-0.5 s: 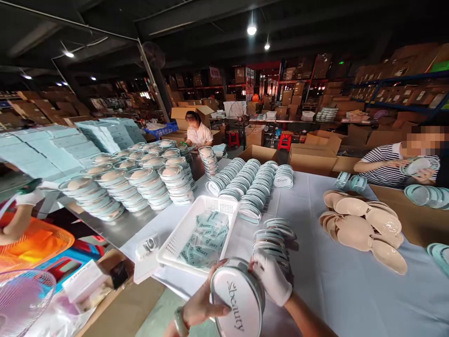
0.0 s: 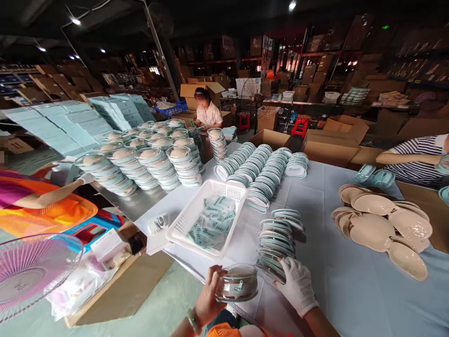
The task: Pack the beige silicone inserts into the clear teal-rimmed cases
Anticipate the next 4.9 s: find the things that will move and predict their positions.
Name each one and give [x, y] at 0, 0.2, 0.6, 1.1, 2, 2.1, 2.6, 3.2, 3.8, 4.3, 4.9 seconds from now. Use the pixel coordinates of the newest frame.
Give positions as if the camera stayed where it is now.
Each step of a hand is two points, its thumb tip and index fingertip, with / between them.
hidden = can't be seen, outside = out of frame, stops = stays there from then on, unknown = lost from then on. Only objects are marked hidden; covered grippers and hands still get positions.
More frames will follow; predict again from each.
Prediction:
clear teal-rimmed case: [236, 283] [253, 278] [253, 278] hidden hidden hidden hidden hidden hidden hidden hidden
clear teal-rimmed case: [274, 266] [287, 279] [264, 252] [267, 268] [261, 266] [264, 268] [277, 329] [247, 267] [247, 275] stops
clear teal-rimmed case: hidden hidden hidden hidden hidden hidden hidden [279, 252] [299, 260] [299, 252] [282, 292]
left hand: [231, 295]/[229, 275] [245, 303]/[240, 275] [252, 244]/[256, 242] [248, 251]/[252, 246] [246, 258]/[246, 249] [248, 259]/[245, 248] [264, 320]/[259, 264] [253, 292]/[241, 261] [268, 260]/[261, 245] [287, 247]/[288, 240] [266, 273]/[277, 274]
right hand: [281, 278]/[279, 259] [292, 280]/[295, 263] [286, 269]/[290, 250] [283, 267]/[273, 259] [281, 284]/[278, 278] [287, 282]/[287, 279] [287, 272]/[281, 277] [263, 291]/[262, 271] [304, 255]/[305, 249] [327, 287]/[322, 279] [333, 321]/[312, 307]

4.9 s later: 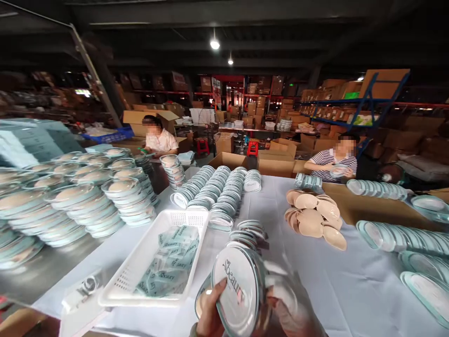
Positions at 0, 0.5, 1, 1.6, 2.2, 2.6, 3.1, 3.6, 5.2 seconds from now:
clear teal-rimmed case: [239, 289] [221, 272] [213, 291] [213, 291] [213, 291] [213, 291] [213, 291] [213, 291] hidden
clear teal-rimmed case: hidden hidden [242, 241] [258, 255] [268, 260] [262, 268] [254, 275] [258, 288] [217, 285]
clear teal-rimmed case: hidden hidden [250, 226] [250, 226] [250, 226] [250, 226] [250, 226] [250, 226] [286, 237]
left hand: [226, 280]/[238, 278] [189, 283]/[187, 260] [194, 300]/[181, 293] [252, 250]/[255, 246] [265, 264]/[265, 258] [263, 274]/[260, 263] [248, 277]/[252, 268] [252, 291]/[255, 280] [265, 256]/[244, 238]
right hand: [273, 290]/[262, 289] [232, 271]/[228, 249] [241, 244]/[243, 235] [278, 246]/[274, 240] [298, 280]/[294, 269] [307, 269]/[300, 271] [283, 303]/[283, 292] [297, 294]/[292, 300] [290, 224]/[292, 227]

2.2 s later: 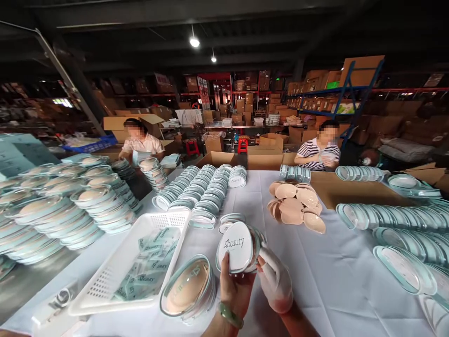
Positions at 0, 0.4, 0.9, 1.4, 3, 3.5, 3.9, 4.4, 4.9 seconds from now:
clear teal-rimmed case: [240, 248] [231, 256] [225, 264] [229, 275] [191, 278] stops
clear teal-rimmed case: [232, 221] [232, 221] [232, 221] [232, 221] [255, 224] [251, 260] [239, 294] outside [196, 266]
left hand: [232, 251]/[236, 246] [224, 260]/[228, 251] [213, 265]/[223, 257] [216, 278]/[226, 268] [220, 242]/[210, 229] unknown
right hand: [258, 261]/[253, 252] [264, 250]/[258, 252] [242, 284]/[236, 273] [254, 274]/[250, 280] [254, 210]/[260, 213] [267, 298]/[273, 275] [271, 278]/[269, 285] [207, 328]/[220, 310] [213, 267]/[196, 257]

